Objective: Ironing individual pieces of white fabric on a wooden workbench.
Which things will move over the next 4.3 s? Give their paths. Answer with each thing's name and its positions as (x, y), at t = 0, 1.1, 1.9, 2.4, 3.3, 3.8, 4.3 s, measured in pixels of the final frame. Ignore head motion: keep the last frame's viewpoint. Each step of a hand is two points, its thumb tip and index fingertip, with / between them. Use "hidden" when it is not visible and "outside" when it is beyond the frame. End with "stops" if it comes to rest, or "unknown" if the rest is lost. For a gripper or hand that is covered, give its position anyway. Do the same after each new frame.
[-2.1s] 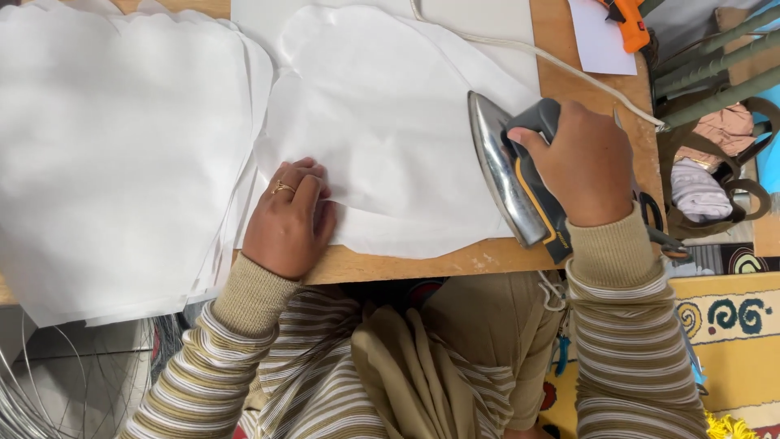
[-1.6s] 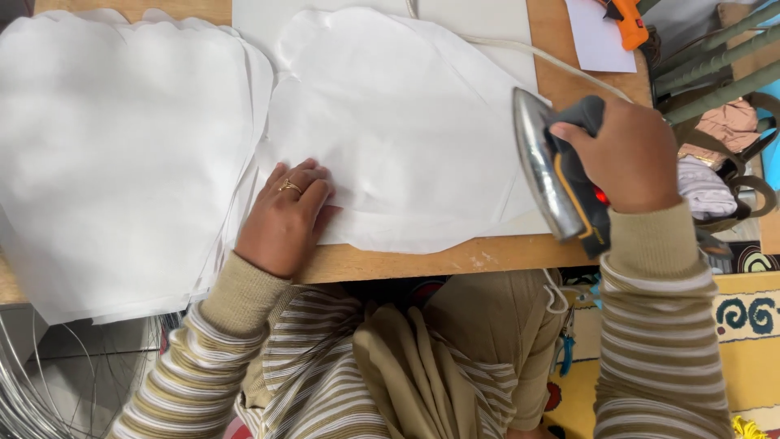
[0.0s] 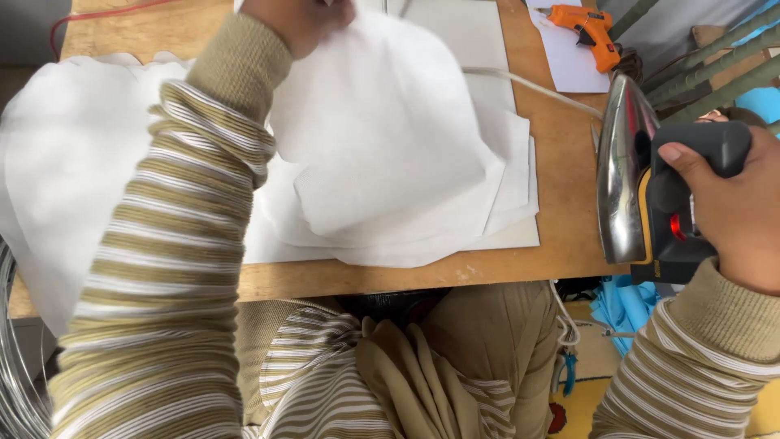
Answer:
steel iron with dark grey handle: (664, 183) (366, 142) (407, 115) (369, 125) (408, 120) (510, 115) (459, 124)
white scalloped fabric piece: (378, 128) (330, 154) stops
left hand: (328, 12)/(315, 38) (281, 111)/(258, 100) (284, 127)/(266, 100) (299, 120)/(262, 84) (299, 119)/(284, 81) (347, 140)/(329, 88) (365, 160)/(337, 98)
right hand: (672, 143)/(703, 131) (335, 110)/(377, 98) (375, 79)/(418, 70) (343, 92)/(385, 85) (387, 84)/(430, 84) (497, 72)/(535, 86) (443, 87)/(484, 92)

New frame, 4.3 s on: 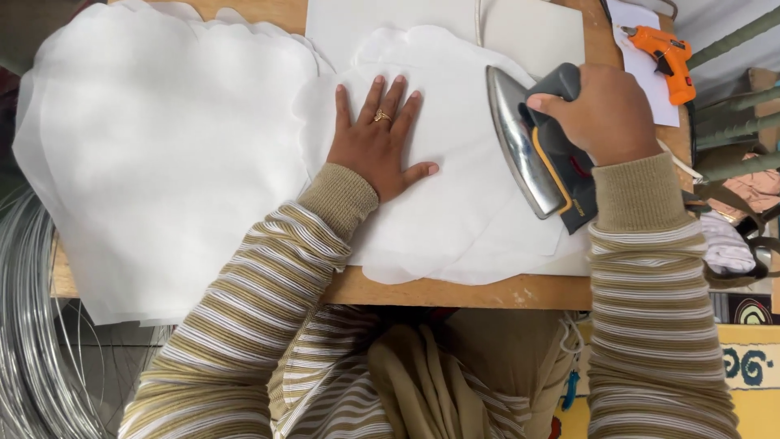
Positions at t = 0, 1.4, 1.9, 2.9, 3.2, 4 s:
steel iron with dark grey handle: (544, 141) (590, 159) (575, 155) (595, 162) (585, 159) (704, 164)
left hand: (440, 166)/(417, 93) (443, 186)/(427, 99) (444, 188)/(426, 100) (443, 188)/(427, 100) (443, 188)/(428, 99) (447, 135)/(438, 81)
right hand: (534, 99)/(580, 114) (579, 114)/(634, 128) (564, 115)/(608, 131) (584, 121)/(628, 135) (576, 118)/(600, 132) (740, 129)/(776, 125)

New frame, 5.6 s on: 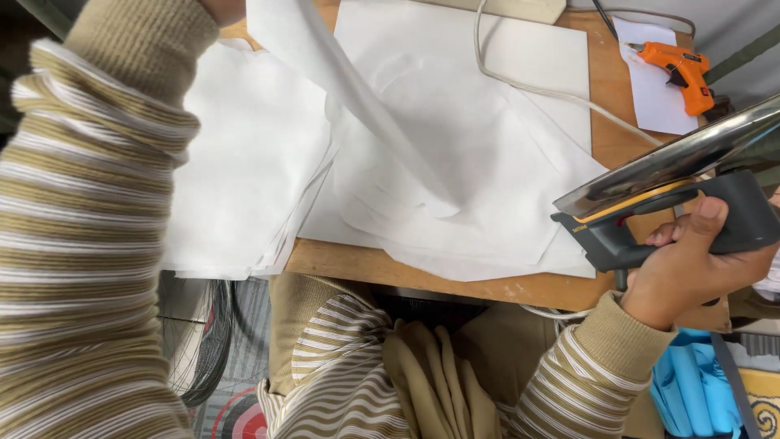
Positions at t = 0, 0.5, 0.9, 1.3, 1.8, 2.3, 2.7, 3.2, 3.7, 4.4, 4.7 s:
steel iron with dark grey handle: (676, 195) (668, 196) (666, 199) (641, 209) (634, 205) (639, 204) (644, 207) (664, 198) (651, 201) stops
white scalloped fabric piece: hidden hidden hidden (167, 100) (224, 148) (220, 161) (215, 145) (197, 90) (178, 32) (224, 146) (218, 153)
right hand: (718, 197)/(747, 183) (713, 197)/(702, 218) (710, 205)/(725, 211) (704, 208)/(675, 244) (700, 211)/(674, 234) (705, 213)/(675, 242) (708, 211)/(681, 248) (709, 204)/(716, 209) (709, 208)/(685, 235) (711, 208)/(685, 244) (708, 211)/(733, 210)

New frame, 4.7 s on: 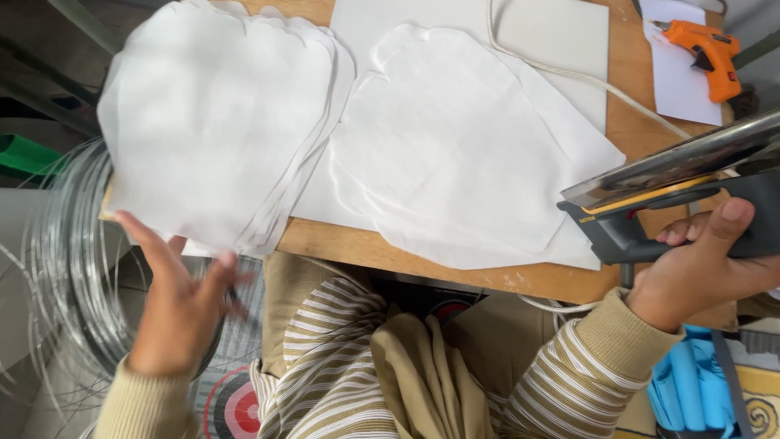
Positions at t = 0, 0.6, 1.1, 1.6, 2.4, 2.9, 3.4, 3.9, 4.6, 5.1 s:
steel iron with dark grey handle: (676, 193) (669, 133) (454, 158) (524, 157) (505, 116) (560, 121) (504, 130) (564, 135) (451, 165) (446, 179)
left hand: (229, 252)/(110, 222) (407, 198)/(379, 141) (420, 198)/(369, 140) (416, 194)/(369, 136) (460, 157)/(416, 95) (460, 157)/(415, 93) (443, 153)/(406, 95) (441, 153)/(408, 97) (421, 85)/(443, 74) (422, 89)/(443, 70)
right hand: (740, 201)/(767, 202) (697, 109)/(764, 108) (440, 132)/(474, 105) (511, 123)/(543, 130) (493, 78)/(540, 84) (552, 77)/(588, 88) (495, 93)/(524, 100) (560, 92)/(594, 108) (439, 155)/(490, 143) (440, 190)/(490, 169)

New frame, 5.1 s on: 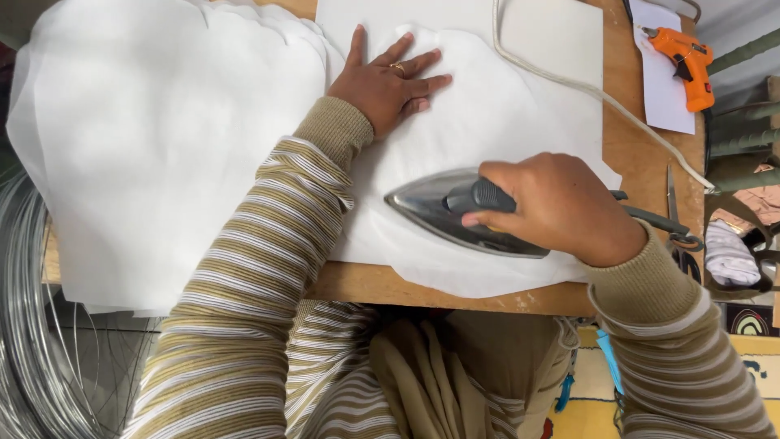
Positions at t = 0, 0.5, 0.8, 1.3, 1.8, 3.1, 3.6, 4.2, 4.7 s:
steel iron with dark grey handle: (473, 212) (499, 252) (520, 180) (511, 222) (589, 247) (587, 182) (629, 224) (555, 184) (557, 224)
left hand: (429, 102)/(449, 78) (430, 99)/(450, 78) (417, 86)/(441, 68) (418, 94)/(439, 66) (449, 168)/(465, 104) (443, 128)/(447, 72) (445, 130)/(448, 74) (406, 93)/(432, 59) (406, 93)/(431, 61)
right hand: (466, 223)/(523, 204) (499, 284)/(530, 261) (510, 172)/(573, 171) (515, 244)/(548, 228) (600, 255)/(604, 222) (587, 137)/(624, 152) (625, 180)/(659, 201) (548, 146)/(601, 160) (549, 217)/(588, 212)

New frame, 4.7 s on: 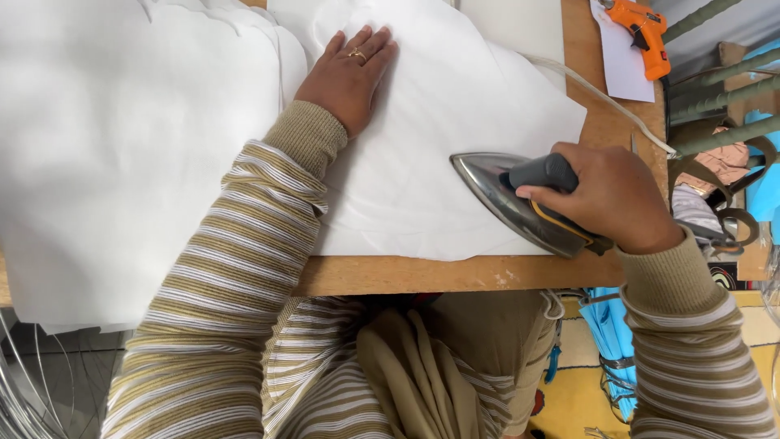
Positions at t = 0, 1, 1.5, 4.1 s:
steel iron with dark grey handle: (530, 198) (602, 264) (553, 185) (708, 261)
white scalloped fabric piece: (436, 124) (436, 124) (436, 124) (506, 132)
left hand: (371, 78)/(393, 43) (374, 80)/(395, 44) (378, 81)/(396, 42) outside
right hand: (522, 191)/(560, 183) (596, 266)/(613, 251) (543, 154)/(567, 154) (759, 258)/(745, 285)

